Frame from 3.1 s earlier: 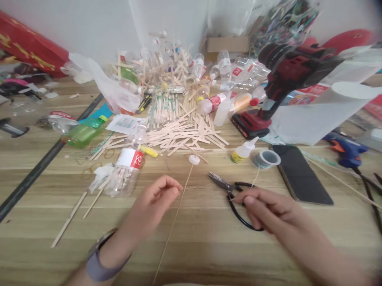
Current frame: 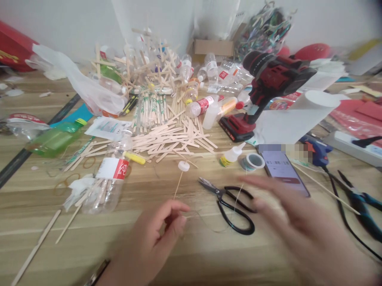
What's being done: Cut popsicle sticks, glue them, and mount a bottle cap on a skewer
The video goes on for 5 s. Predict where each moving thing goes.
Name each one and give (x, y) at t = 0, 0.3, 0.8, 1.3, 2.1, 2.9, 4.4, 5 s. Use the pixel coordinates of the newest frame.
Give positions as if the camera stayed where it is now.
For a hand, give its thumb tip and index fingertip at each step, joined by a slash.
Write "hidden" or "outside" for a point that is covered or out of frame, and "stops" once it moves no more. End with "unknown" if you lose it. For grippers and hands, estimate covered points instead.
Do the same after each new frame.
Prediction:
wooden skewer with white bottle cap: (175, 195) (175, 195) (175, 195) (174, 206) (167, 204) (181, 221) (174, 214) (172, 219)
thin string: (215, 230) (236, 209) (210, 182) (217, 183) (188, 199) (192, 202) (186, 206) (185, 208)
left hand: (182, 216)/(186, 214) (183, 227)/(191, 222) (163, 197)/(164, 198) (180, 207)/(177, 210) (181, 192)/(181, 206) (185, 191)/(196, 213) (182, 206)/(182, 208) (168, 194)/(178, 193)
right hand: (254, 198)/(243, 178) (188, 231)/(185, 241) (226, 172)/(215, 183) (224, 180)/(210, 190) (188, 198)/(179, 201) (196, 190)/(195, 201) (191, 206)/(196, 222) (193, 206)/(194, 218)

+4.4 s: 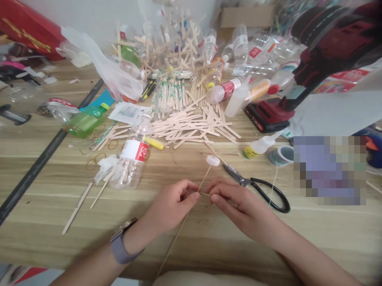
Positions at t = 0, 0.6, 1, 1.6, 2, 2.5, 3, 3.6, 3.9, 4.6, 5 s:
wooden skewer with white bottle cap: (193, 199) (191, 203) (198, 188) (201, 185) (201, 187) (197, 197) (197, 194) (196, 194) (197, 192) (196, 194) (195, 194)
thin string: (205, 194) (204, 195) (202, 193) (201, 198) (195, 222) (199, 203) (201, 204) (205, 205) (208, 206) (199, 217) (189, 223)
left hand: (200, 193)/(199, 195) (188, 180)/(197, 180) (192, 185)/(200, 186) (198, 196)/(202, 192) (215, 230)/(219, 223) (190, 202)/(195, 193) (197, 199)/(200, 204) (196, 198)/(198, 212) (196, 198)/(198, 211) unknown
right hand: (211, 193)/(216, 210) (213, 194)/(213, 206) (212, 207)/(215, 218) (214, 203)/(202, 205) (200, 212)/(196, 218) (204, 205)/(199, 210) (209, 207)/(203, 208) (218, 207)/(214, 208) (226, 210)/(219, 211) (217, 243)/(206, 237) outside/(181, 275)

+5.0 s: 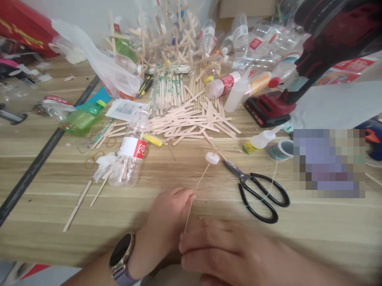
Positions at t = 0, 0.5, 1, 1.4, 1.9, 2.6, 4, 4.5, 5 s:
wooden skewer with white bottle cap: (195, 191) (195, 191) (195, 190) (199, 203) (198, 202) (196, 218) (193, 197) (196, 199) (197, 199)
thin string: (188, 218) (204, 249) (203, 249) (208, 249) (214, 253) stops
left hand: (192, 194)/(191, 211) (193, 195)/(198, 204) (191, 194)/(190, 210) (205, 203)/(203, 215) (206, 200)/(202, 211) (213, 201)/(203, 218) (203, 191)/(199, 201) (205, 193)/(202, 202) (207, 194)/(203, 202)
right hand: (198, 285)/(180, 270) (212, 192)/(203, 186) (208, 191)/(205, 199) (204, 193)/(205, 207) (208, 187)/(204, 193) (204, 199)/(204, 209) (193, 209)/(198, 209) (193, 207)/(198, 206) (196, 203)/(203, 206)

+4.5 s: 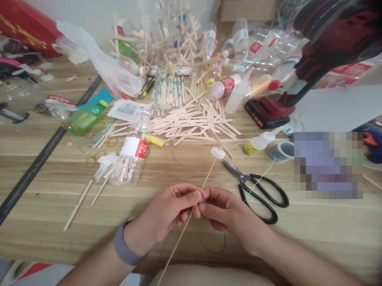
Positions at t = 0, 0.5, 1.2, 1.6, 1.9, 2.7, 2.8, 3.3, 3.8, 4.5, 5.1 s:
thin string: (216, 253) (216, 254) (215, 248) (213, 240) (211, 236) (203, 215) (203, 211) (204, 205) stops
left hand: (206, 193)/(203, 201) (208, 194)/(204, 201) (205, 192)/(203, 202) (205, 194)/(203, 205) (205, 194)/(202, 205) (206, 192)/(197, 204) (206, 191)/(194, 205) (204, 188)/(190, 203) (204, 190)/(189, 204) (201, 195)/(202, 200) (200, 192)/(195, 200)
right hand: (194, 207)/(199, 206) (198, 202)/(204, 206) (201, 194)/(206, 202) (205, 193)/(210, 203) (205, 194)/(211, 205) (207, 203)/(215, 218) (208, 204)/(219, 220) (211, 207)/(220, 221) (210, 210)/(219, 226) (211, 212)/(219, 226) (209, 214)/(218, 228)

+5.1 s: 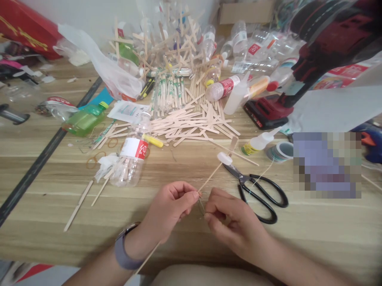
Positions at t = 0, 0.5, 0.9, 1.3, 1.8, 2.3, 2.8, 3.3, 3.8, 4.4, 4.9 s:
thin string: (202, 207) (200, 204) (201, 205) (200, 205) (204, 197) (203, 213) (203, 198) (201, 196) (202, 198) (204, 200) (203, 204)
left hand: (200, 192)/(195, 200) (197, 189)/(199, 197) (197, 191)/(196, 199) (197, 188)/(190, 199) (195, 190)/(190, 199) (196, 193)/(189, 202) (196, 189)/(189, 199) (193, 189)/(193, 197) (197, 194)/(195, 200) (205, 202)/(199, 204) (204, 200)/(197, 203)
right hand: (209, 214)/(217, 228) (204, 211)/(209, 224) (205, 211)/(208, 223) (206, 211)/(210, 224) (208, 199)/(201, 196) (210, 194)/(204, 197) (213, 197)/(199, 183) (211, 198)/(204, 203) (210, 200)/(203, 207) (210, 199)/(206, 205) (209, 203)/(203, 204)

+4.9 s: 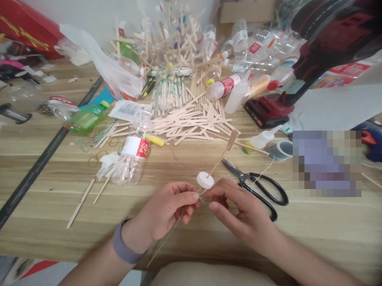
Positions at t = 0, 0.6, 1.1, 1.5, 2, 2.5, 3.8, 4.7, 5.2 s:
thin string: (204, 201) (207, 194) (210, 194) (203, 190) (204, 195) (205, 195) (203, 195) (208, 193) (204, 207)
left hand: (205, 197)/(198, 201) (206, 194)/(199, 199) (209, 197)/(202, 200) (204, 187)/(196, 192) (206, 190)/(200, 196) (207, 190)/(199, 196) (206, 190)/(199, 199) stops
right hand: (210, 200)/(204, 202) (213, 186)/(225, 194) (222, 177)/(222, 179) (206, 196)/(205, 199) (214, 202)/(210, 204) (214, 201)/(212, 203) (211, 197)/(208, 204) (212, 194)/(208, 206) (202, 203)/(202, 209)

